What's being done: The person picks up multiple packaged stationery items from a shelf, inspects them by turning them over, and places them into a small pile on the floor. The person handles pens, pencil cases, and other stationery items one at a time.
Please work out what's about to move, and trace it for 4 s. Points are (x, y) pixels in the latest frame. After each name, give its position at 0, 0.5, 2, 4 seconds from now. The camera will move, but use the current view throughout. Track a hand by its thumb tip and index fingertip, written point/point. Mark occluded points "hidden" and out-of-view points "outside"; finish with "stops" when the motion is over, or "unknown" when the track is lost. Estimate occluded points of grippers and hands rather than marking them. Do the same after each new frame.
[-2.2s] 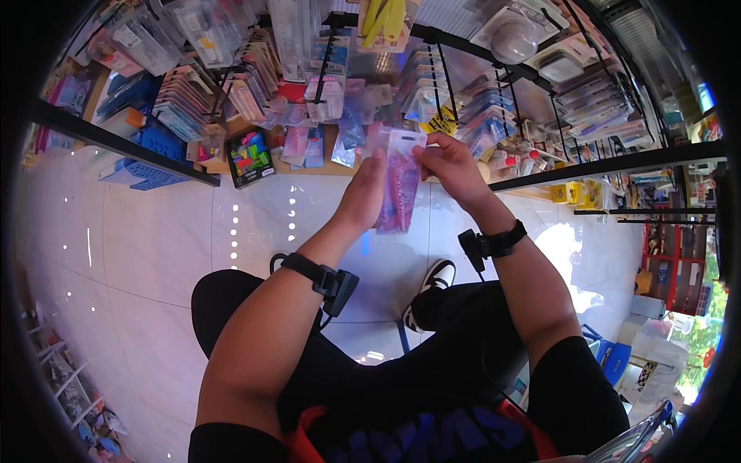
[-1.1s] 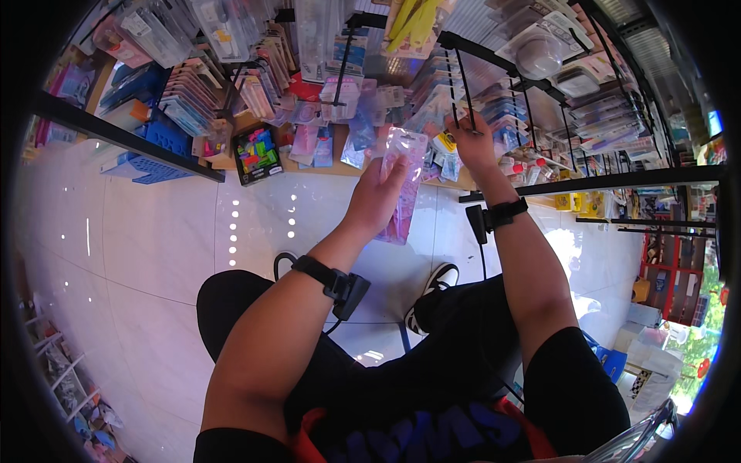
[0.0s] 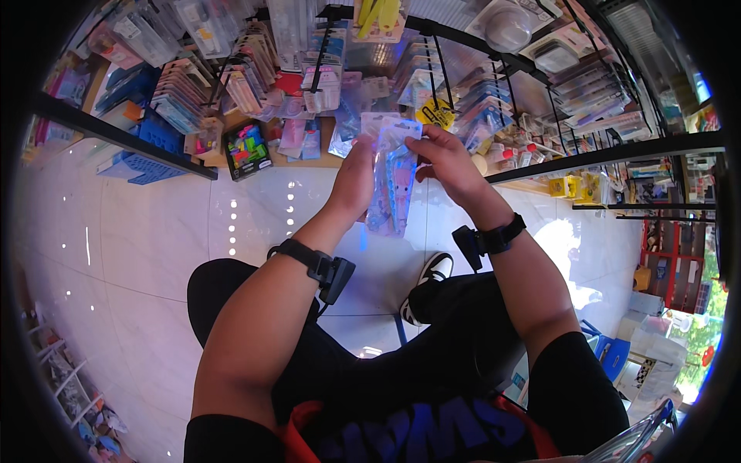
blue pen blister pack: (394, 179) (388, 179) (375, 171) hidden
light blue pen blister pack: hidden hidden (427, 147) (391, 178)
left hand: (365, 134)/(391, 141) (395, 143)/(392, 149) (383, 139)/(381, 147) (398, 146)/(395, 150)
right hand: (409, 139)/(404, 142) (404, 134)/(405, 138) (443, 124)/(444, 120) (435, 89)/(440, 78)

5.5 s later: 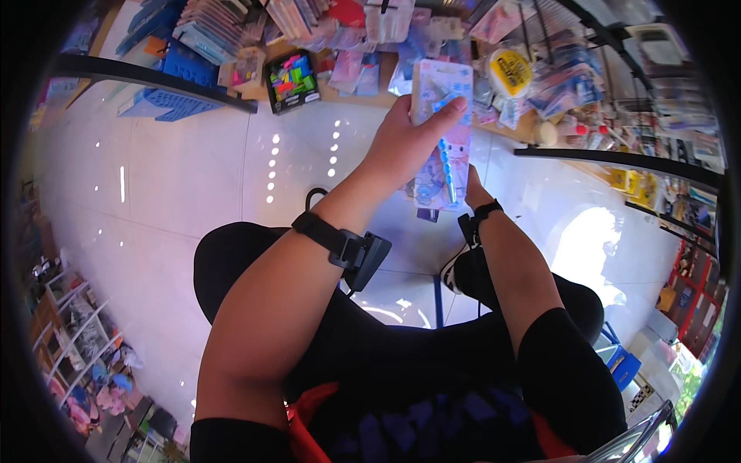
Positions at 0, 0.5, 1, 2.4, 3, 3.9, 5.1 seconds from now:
pink pen blister pack: hidden hidden hidden (387, 106) (373, 136) (388, 148) (394, 152)
blue pen blister pack: hidden hidden (453, 134) (465, 152) (408, 152) hidden hidden
light blue pen blister pack: (442, 137) (406, 134) (417, 137) (433, 194) (433, 194) (433, 169) (437, 164)
purple pen blister pack: (428, 208) (430, 179) stops
left hand: (449, 105)/(435, 103) (420, 104)/(404, 110) (411, 93)/(397, 100) (428, 132)/(405, 116) (384, 120)/(362, 114) (401, 136)/(381, 134) (409, 137)/(387, 136)
right hand: (437, 163)/(436, 160) (436, 118)/(423, 129) (429, 115)/(415, 112) (427, 117)/(415, 110) (402, 146)/(398, 141) (406, 195)/(409, 172) (417, 186)/(430, 160)

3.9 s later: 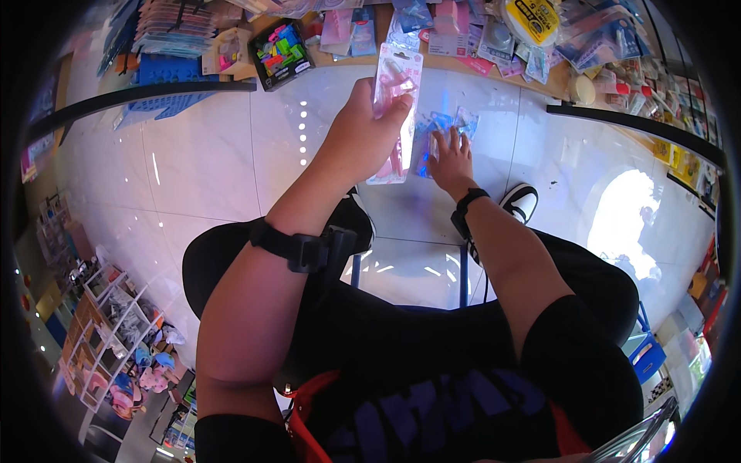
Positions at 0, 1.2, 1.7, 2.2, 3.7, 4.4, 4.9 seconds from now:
left hand: (407, 98)/(387, 96) (417, 99)/(395, 98) (415, 101)/(393, 98) (415, 100)/(392, 97) (397, 108)/(386, 87) (406, 121)/(380, 77) (442, 108)/(419, 61)
right hand: (433, 157)/(436, 132) (445, 148)/(459, 119) (471, 154)/(464, 147) (460, 154)/(454, 145) (458, 99)/(454, 96) (390, 128)/(393, 133) (403, 141)/(405, 134)

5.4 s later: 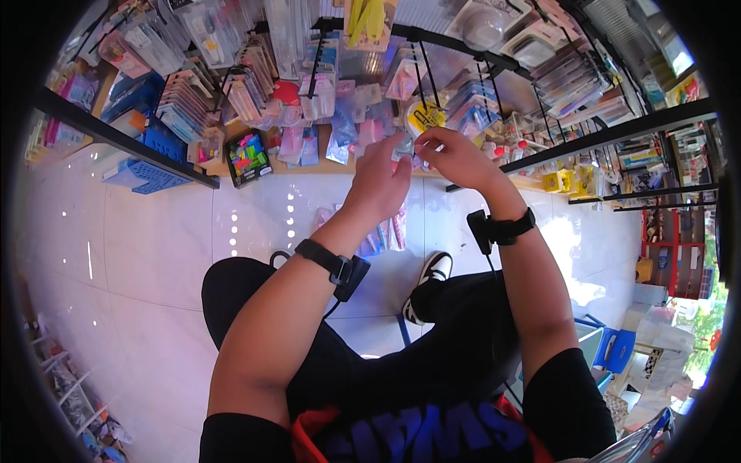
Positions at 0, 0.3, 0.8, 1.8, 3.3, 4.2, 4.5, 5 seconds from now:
light pink pen blister pack: (401, 79) (401, 79) (402, 79) (409, 139) (384, 139) stops
lavender pen blister pack: hidden hidden hidden hidden (406, 78) (402, 92) (409, 100) (413, 105)
left hand: (406, 160)/(399, 138) (394, 170)/(384, 147) (391, 169)/(382, 151) (401, 167)/(382, 135) (398, 166)/(395, 159) stops
right hand: (421, 153)/(418, 146) (439, 111)/(435, 102) (435, 77)/(428, 69) (438, 116)/(434, 114) (429, 67)/(429, 50) (428, 82)/(420, 75) (432, 100)/(423, 90) (430, 112)/(436, 96)

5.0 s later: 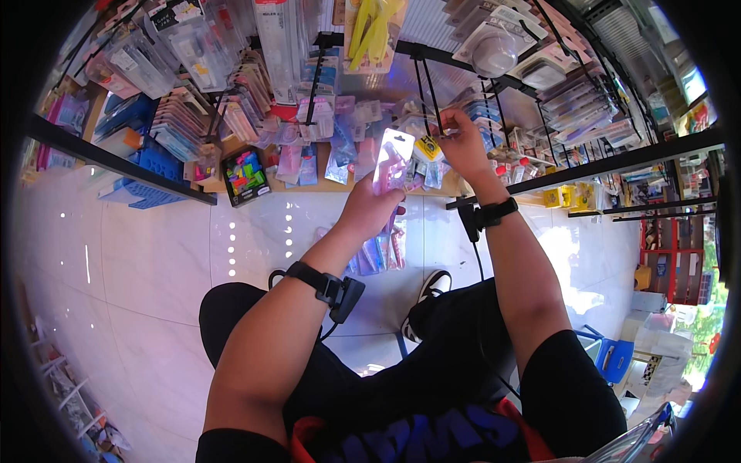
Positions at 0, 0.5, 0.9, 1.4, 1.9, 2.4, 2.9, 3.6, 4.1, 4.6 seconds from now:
light pink pen blister pack: (391, 169) (384, 169) (376, 176) hidden hidden hidden hidden hidden hidden hidden
lavender pen blister pack: (415, 125) (415, 144) (403, 200) (390, 191) (383, 186) (375, 188) hidden hidden hidden hidden
blue patterned pen blister pack: hidden hidden hidden hidden (403, 126) (417, 185) (391, 205) (388, 198) (389, 201) (376, 194)
clear pack with dark pen: hidden hidden hidden hidden hidden hidden hidden (409, 119) (415, 130) (417, 168)
left hand: (403, 191)/(399, 180) (394, 166)/(391, 168) (383, 161)/(398, 168) (402, 199)/(397, 181) (396, 198)/(390, 180) (391, 193)/(386, 175) (386, 165)/(402, 176) (401, 197)/(396, 182) (402, 199)/(396, 183) (389, 186)/(382, 173)
right hand: (432, 134)/(438, 117) (436, 142)/(436, 134) (429, 160)/(424, 157) (444, 144)/(440, 135) (435, 135)/(432, 122) (438, 152)/(434, 149) (414, 162)/(409, 160) (440, 136)/(447, 105) (439, 134)/(436, 117) (437, 145)/(437, 136)

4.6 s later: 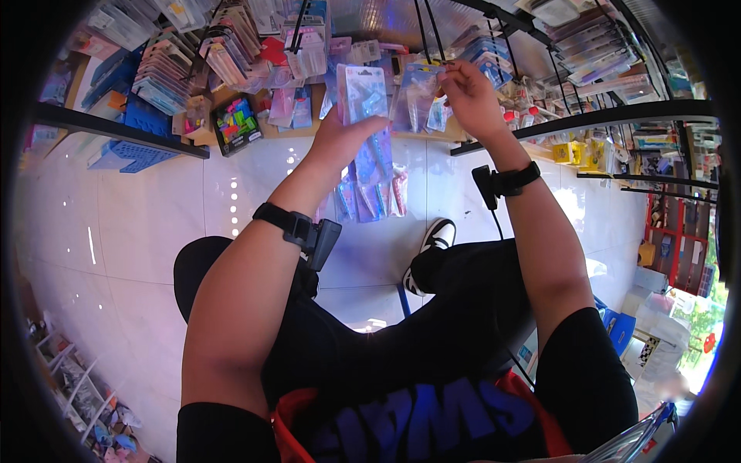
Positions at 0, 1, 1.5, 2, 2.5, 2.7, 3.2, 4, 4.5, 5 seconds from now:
light pink pen blister pack: hidden hidden hidden hidden hidden hidden hidden (321, 138) (333, 147) (331, 154)
lavender pen blister pack: hidden hidden hidden hidden (290, 128) (303, 129) (319, 129) (360, 152) (386, 191) (379, 191)
blue patterned pen blister pack: (369, 125) (366, 142) (339, 138) (317, 150) (334, 156) (343, 186) (343, 203) (341, 191) stops
clear pack with dark pen: (416, 101) (412, 196) hidden hidden hidden (397, 176) (397, 176) (397, 176) hidden hidden
left hand: (384, 118)/(377, 106) (381, 140)/(367, 125) (352, 134)/(338, 119) (336, 146)/(327, 124) (309, 140)/(291, 130) (318, 145)/(300, 131) (333, 148)/(312, 132) (337, 142)/(328, 138) (342, 154)/(333, 147) (338, 158)/(326, 147)
right hand: (438, 78)/(438, 70) (416, 171)/(421, 171) (348, 119)/(335, 132) (325, 131)/(316, 128) (337, 139)/(327, 140) (341, 174)/(344, 176) (348, 192)/(353, 187) (368, 129)/(361, 134) (381, 180)/(388, 179) (355, 128)/(342, 134)

